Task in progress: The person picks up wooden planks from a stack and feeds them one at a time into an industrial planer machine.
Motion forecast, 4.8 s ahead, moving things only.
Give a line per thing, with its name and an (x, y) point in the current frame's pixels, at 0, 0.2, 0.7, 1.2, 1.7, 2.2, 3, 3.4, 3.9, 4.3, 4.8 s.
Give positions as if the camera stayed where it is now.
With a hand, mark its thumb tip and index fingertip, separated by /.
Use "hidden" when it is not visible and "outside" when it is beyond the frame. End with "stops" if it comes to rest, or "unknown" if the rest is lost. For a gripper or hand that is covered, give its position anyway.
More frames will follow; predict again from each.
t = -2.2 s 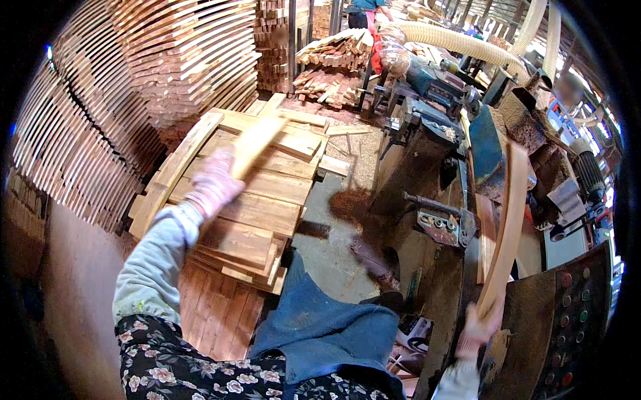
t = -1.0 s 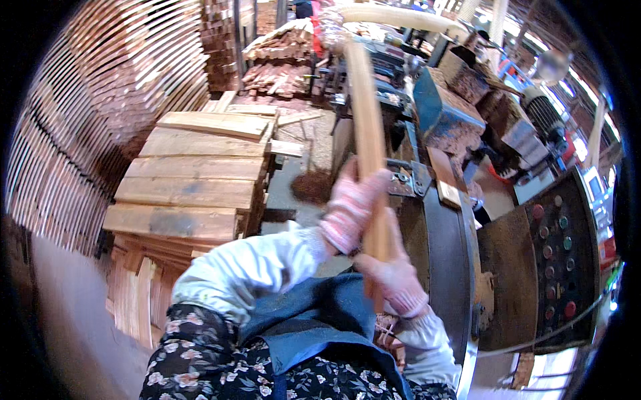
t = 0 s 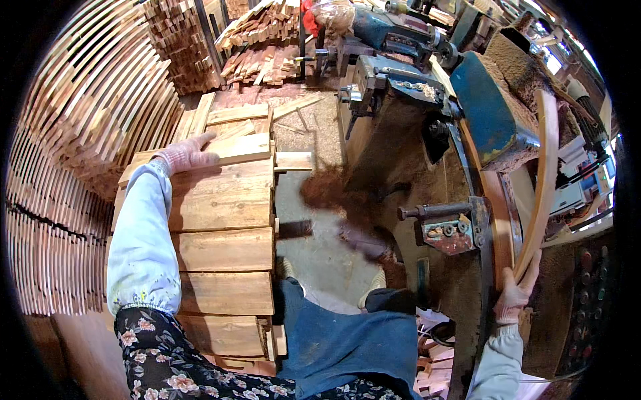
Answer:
wooden plank: (543, 185) (511, 253) (501, 264) (524, 247) hidden hidden hidden hidden hidden hidden hidden
wooden plank: (498, 220) (492, 198) hidden hidden hidden hidden hidden hidden hidden hidden hidden
wooden plank: (215, 155) (223, 152) (203, 161) (472, 177) (502, 335) (543, 186) (508, 276) (525, 262) hidden hidden hidden
wooden plank: (215, 335) (215, 335) (215, 335) (215, 335) (215, 335) (170, 302) (177, 307) (354, 315) (508, 322) (542, 191) (498, 323)
wooden plank: (220, 293) (220, 293) (220, 293) (220, 293) (220, 293) (220, 293) (220, 293) (220, 293) (220, 293) (173, 265) (163, 257)
left hand: (218, 163)/(214, 137) (218, 161)/(208, 143) (192, 173)/(187, 148) (396, 58)/(345, 34) (410, 299)/(403, 272) (140, 320)/(143, 307) (166, 316)/(149, 300) (316, 312)/(320, 293) (402, 291)/(391, 259) (139, 281)/(148, 281) (131, 255)/(138, 256)
right hand: (511, 275)/(537, 255) (482, 354)/(509, 328) (491, 340)/(507, 321) (435, 313)/(479, 266) (466, 389)/(498, 378) (502, 264)/(529, 256) (490, 317)/(507, 304) (440, 343)/(465, 305) (473, 386)/(503, 370) (499, 269)/(531, 258) (470, 380)/(497, 366)

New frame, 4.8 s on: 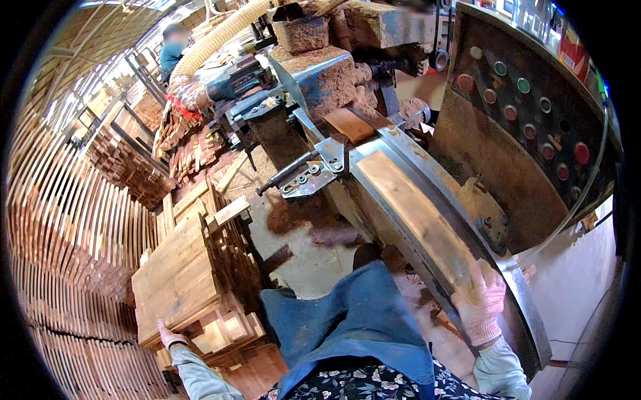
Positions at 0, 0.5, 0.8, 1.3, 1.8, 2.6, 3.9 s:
wooden plank: (416, 215) (370, 146) (359, 142) hidden hidden hidden hidden
wooden plank: (180, 315) (206, 289) (311, 217) (440, 159) (361, 129) (369, 146) hidden
wooden plank: (175, 293) (175, 293) (175, 293) (175, 293) (179, 295) (226, 270) (354, 125)
left hand: (156, 319)/(165, 323) (174, 294)/(175, 286) (309, 211)/(317, 207) (219, 256)/(217, 247) (158, 298)/(167, 294) (194, 274)/(198, 267) (162, 279)/(171, 284)
right hand: (459, 289)/(471, 257) (386, 187)/(386, 167) (400, 276)/(399, 225) (465, 258)/(487, 223) (408, 212)/(424, 171) (379, 189)/(376, 166) (424, 200)/(430, 166)

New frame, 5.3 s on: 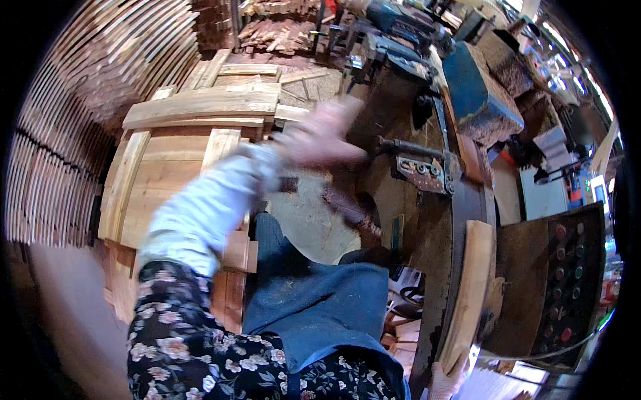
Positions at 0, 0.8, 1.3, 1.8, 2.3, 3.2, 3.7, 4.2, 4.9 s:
wooden plank: (469, 290) (480, 234) (480, 214) (482, 198) hidden hidden hidden hidden hidden
wooden plank: (200, 105) (231, 111) (246, 80) (442, 219) (530, 245) (470, 252) (485, 224) hidden hidden
wooden plank: (220, 150) (220, 150) (220, 150) (220, 150) (228, 145) (146, 126) (320, 171) (482, 310) (508, 177)
wooden plank: (124, 182) (124, 182) (124, 182) (124, 182) (124, 182) (148, 137) (338, 187) (473, 310) hidden
left hand: (356, 151)/(355, 106) (181, 152)/(189, 107) (184, 147)/(188, 78) (448, 281)/(472, 274) (261, 169)/(238, 130) (139, 169)/(129, 160) (296, 164)/(308, 161) (361, 195)/(354, 167) (141, 218)/(134, 205)
right hand: (437, 361)/(467, 346) (453, 322)/(479, 303) (468, 270)/(476, 259) (441, 331)/(474, 300) (477, 312)/(501, 307) (452, 335)/(466, 322) (441, 224)/(443, 213) (433, 362)/(463, 344) (459, 243)/(493, 229)

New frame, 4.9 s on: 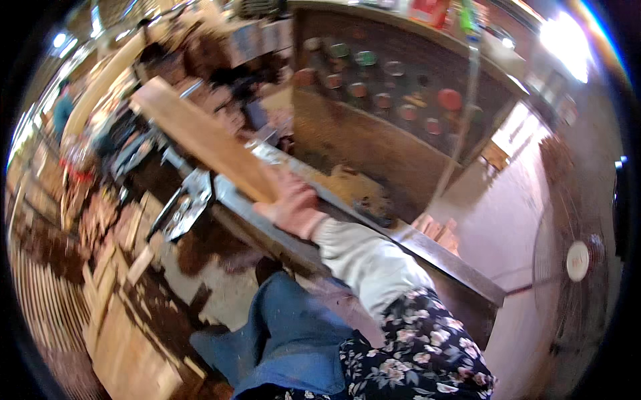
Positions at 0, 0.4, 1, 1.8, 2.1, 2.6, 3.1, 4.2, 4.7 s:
wooden plank: (205, 140) (292, 213) (227, 172) hidden hidden hidden hidden hidden hidden
wooden plank: hidden (148, 397) (160, 297) (274, 114) (198, 138) (315, 203) (183, 189) hidden hidden
wooden plank: hidden hidden (128, 367) (128, 367) (131, 367) (126, 354) (120, 329) (242, 99) (292, 214)
wooden plank: hidden hidden (110, 340) (110, 340) (110, 340) (110, 340) (110, 340) (102, 306) (123, 324)
left hand: outside (137, 399)/(144, 399) (158, 301)/(162, 293) (142, 362)/(136, 361) (132, 369)/(128, 371) (119, 359)/(123, 360) (123, 320)/(129, 316) (111, 314)/(100, 307) (137, 365)/(109, 335)
right hand: (261, 209)/(269, 163) (362, 274)/(355, 242) (245, 252)/(224, 218) (322, 213)/(336, 173) (272, 189)/(274, 153) (378, 263)/(371, 237) (242, 216)/(224, 194) (277, 168)/(287, 135) (355, 274)/(356, 239)

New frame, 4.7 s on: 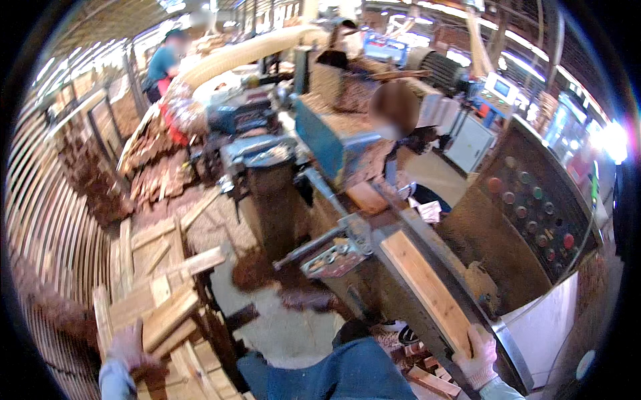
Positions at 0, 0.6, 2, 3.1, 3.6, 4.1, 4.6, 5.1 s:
wooden plank: (426, 290) (400, 233) hidden hidden hidden hidden hidden hidden
wooden plank: (165, 320) (199, 312) (424, 257) hidden hidden hidden hidden hidden
wooden plank: (195, 372) hidden (168, 331) (416, 282) (447, 221) (384, 205) (438, 276) (412, 246)
wooden plank: hidden hidden outside outside outside outside (167, 381) (259, 358)
left hand: (159, 366)/(135, 319) (205, 320)/(203, 305) (192, 376)/(153, 366) (406, 315)/(372, 283) outside outside (146, 390)/(148, 386) (225, 351)/(224, 340)
right hand: (456, 352)/(471, 324) (358, 281)/(357, 246) (454, 329)/(464, 297) (454, 364)/(466, 326) (457, 319)/(482, 290) (415, 291)/(435, 256) (462, 340)/(466, 322) (392, 335)/(387, 303)

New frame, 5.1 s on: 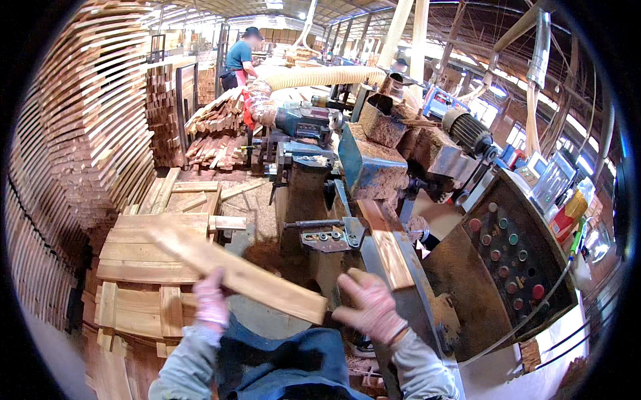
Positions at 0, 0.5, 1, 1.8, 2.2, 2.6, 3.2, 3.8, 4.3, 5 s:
wooden plank: (240, 275) (423, 319) (415, 197) (393, 261) (367, 239) hidden hidden hidden hidden hidden
wooden plank: (145, 271) (145, 271) (152, 275) (159, 255) (249, 248) (406, 317) (424, 193) (401, 277) (368, 243) hidden
wooden plank: (140, 237) (140, 237) (140, 237) (140, 237) (140, 237) (140, 237) (163, 240) (178, 249) (244, 251) (433, 271)
wooden plank: (171, 312) (171, 312) (171, 312) (171, 312) (171, 312) (171, 312) (171, 312) (171, 312) (171, 312) (172, 258)
left hand: (216, 270)/(219, 266) (306, 276)/(304, 267) (137, 275)/(137, 276) (146, 247)/(147, 258) (261, 250)/(262, 251) (232, 226)/(227, 220) (176, 237)/(162, 228) (161, 287)/(150, 255) (286, 240)/(277, 234) (182, 291)/(155, 272)
right hand: (347, 312)/(352, 281) (414, 390)/(445, 366) (406, 270)/(429, 256) (417, 317)/(421, 300) (349, 309)/(348, 270) (411, 385)/(436, 358) (415, 271)/(435, 256) (417, 349)/(428, 330) (356, 295)/(357, 260) (426, 340)/(451, 320)

